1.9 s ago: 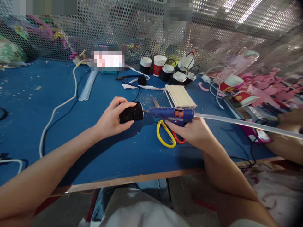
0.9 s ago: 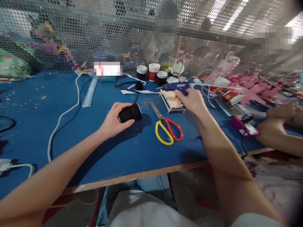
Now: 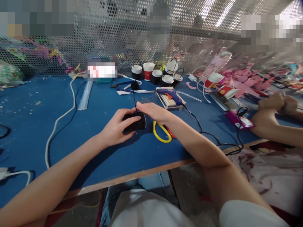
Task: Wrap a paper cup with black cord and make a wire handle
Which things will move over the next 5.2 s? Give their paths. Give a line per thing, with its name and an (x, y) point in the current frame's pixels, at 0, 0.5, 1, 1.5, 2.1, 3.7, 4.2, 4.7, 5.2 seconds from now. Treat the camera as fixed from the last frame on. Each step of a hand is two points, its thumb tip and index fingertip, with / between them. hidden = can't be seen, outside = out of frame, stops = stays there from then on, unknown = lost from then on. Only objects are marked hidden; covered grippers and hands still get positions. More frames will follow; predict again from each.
paper cup wrapped in black cord: (134, 122) (134, 125) (135, 126) (135, 125) (134, 123) (125, 110) (132, 117) (132, 120) (135, 122)
black cord: (134, 100) (146, 101) (145, 102) (143, 103) (143, 104) (129, 95) (135, 101) (136, 103) (138, 106)
left hand: (133, 130)/(141, 119) (136, 132)/(139, 117) (136, 134)/(140, 118) (135, 132)/(139, 116) (136, 130)/(136, 114) (128, 115)/(124, 104) (134, 126)/(134, 110) (136, 129)/(135, 107) (137, 131)/(138, 114)
right hand: (136, 105)/(132, 115) (144, 102)/(144, 106) (142, 106)/(142, 109) (140, 109)/(142, 112) (140, 108)/(143, 113) (156, 176)/(149, 171) (140, 117)/(140, 119) (139, 121)/(139, 119) (143, 112)/(143, 118)

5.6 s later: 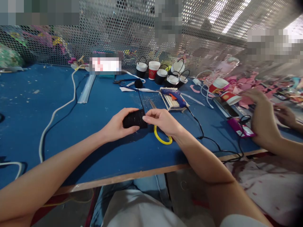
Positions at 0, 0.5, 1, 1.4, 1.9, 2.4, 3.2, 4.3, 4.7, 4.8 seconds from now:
paper cup wrapped in black cord: (135, 119) (136, 120) (133, 117) (135, 118) (133, 115) (127, 109) (115, 99) (123, 99) (129, 104) (130, 104)
scissors with red and yellow handles: (161, 132) (161, 132) (161, 132) (161, 132) (161, 132) (164, 125) (180, 120) (162, 115) stops
black cord: (142, 103) (142, 103) (139, 101) (140, 102) (138, 94) stops
left hand: (138, 128)/(139, 110) (140, 130)/(140, 111) (140, 125)/(136, 111) (140, 127)/(136, 111) (136, 125)/(135, 107) (120, 107)/(129, 103) (106, 92)/(124, 99) (125, 111)/(118, 90) (130, 118)/(124, 95) (130, 118)/(125, 95)
right hand: (144, 118)/(146, 122) (143, 117)/(147, 121) (143, 116)/(146, 121) (145, 111)/(147, 121) (152, 105)/(153, 112) (162, 128)/(162, 119) (167, 119)/(156, 113) (157, 127)/(148, 117) (157, 121)/(149, 117) (159, 120)/(149, 118)

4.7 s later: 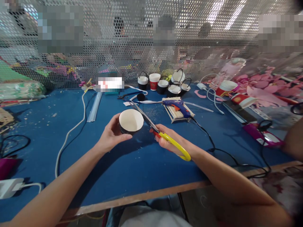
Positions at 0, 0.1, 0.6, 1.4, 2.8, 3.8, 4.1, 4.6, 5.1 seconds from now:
paper cup wrapped in black cord: (131, 122) (131, 123) (132, 124) (120, 125) (119, 125) (132, 140) (137, 134) (137, 131) (128, 123)
scissors with red and yellow handles: (162, 134) (163, 134) (165, 135) (164, 131) (170, 135) (170, 147) stops
left hand: (132, 136)/(126, 114) (133, 137)/(126, 114) (132, 138)/(128, 115) (109, 114)/(129, 119) (109, 112)/(130, 119) (130, 126)/(142, 136) (142, 140)/(138, 129) (139, 140)/(135, 124) (132, 131)/(126, 119)
right hand: (158, 141)/(151, 133) (159, 140)/(152, 134) (154, 138)/(154, 137) (155, 144)/(160, 125) (164, 138)/(167, 129) (141, 134)/(142, 131) (145, 129)/(151, 132) (144, 132)/(145, 132) (147, 129)/(150, 137)

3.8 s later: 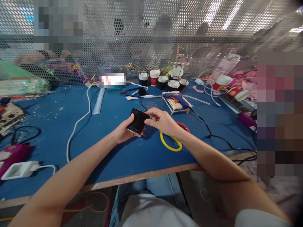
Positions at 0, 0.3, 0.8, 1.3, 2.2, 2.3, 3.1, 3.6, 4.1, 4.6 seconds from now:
paper cup wrapped in black cord: (138, 122) (141, 118) (141, 117) (132, 113) (132, 111) stops
black wrapped cup with handle: (143, 79) (143, 79) (143, 79) (143, 79) (143, 79) (143, 79) (159, 86) stops
left hand: (134, 113)/(145, 123) (145, 126)/(141, 119) (142, 128)/(138, 114) (135, 122)/(128, 112) (137, 88)/(137, 84) (141, 84)/(138, 78) (155, 90)/(157, 82) (138, 85)/(137, 83) (137, 83)/(137, 85) (136, 82)/(136, 84)
right hand: (145, 120)/(145, 118) (148, 116)/(153, 119) (147, 119)/(148, 120) (149, 117)/(152, 125) (152, 117)/(153, 118) (152, 117)/(153, 119) (152, 118)/(153, 120) stops

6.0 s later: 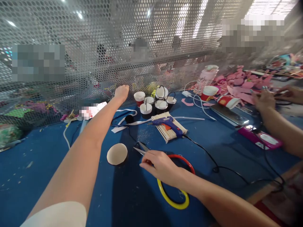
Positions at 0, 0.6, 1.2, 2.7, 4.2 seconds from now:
thin metal wire: hidden (114, 93) (164, 160) (143, 173) (139, 194)
left hand: (126, 89)/(128, 89) (113, 90)/(114, 89) (126, 163)/(117, 137) (115, 162)/(126, 162) (138, 173)/(135, 171)
right hand: (142, 164)/(143, 165) (142, 160)/(144, 159) (170, 136)/(161, 139) (157, 153)/(154, 146) (139, 178)/(134, 175)

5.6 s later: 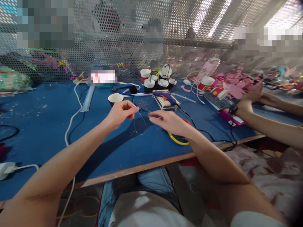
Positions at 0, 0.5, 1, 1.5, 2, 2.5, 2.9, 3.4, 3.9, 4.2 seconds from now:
black cord: (137, 105) (135, 108) (137, 109) (139, 109) (139, 110) (139, 110) (136, 108) (134, 109) stops
thin metal wire: (140, 125) (143, 129) (142, 125) (142, 125) (143, 125) (143, 126) (133, 116) (134, 116) (136, 115) (133, 115)
left hand: (140, 109)/(134, 111) (140, 109)/(136, 110) (140, 111)/(137, 112) (140, 110)/(138, 106) (140, 110)/(142, 105) (139, 108)/(140, 104) (131, 101)/(133, 97) (130, 99)/(132, 96) (131, 99)/(132, 95) (126, 95)/(128, 92)
right hand: (152, 119)/(148, 117) (140, 113)/(137, 118) (139, 116)/(141, 119) (138, 114)/(140, 117) (138, 115)/(139, 117) (139, 114)/(138, 117) (140, 111)/(132, 120) (137, 117)/(134, 121) (136, 119)/(138, 124) (137, 116)/(135, 125)

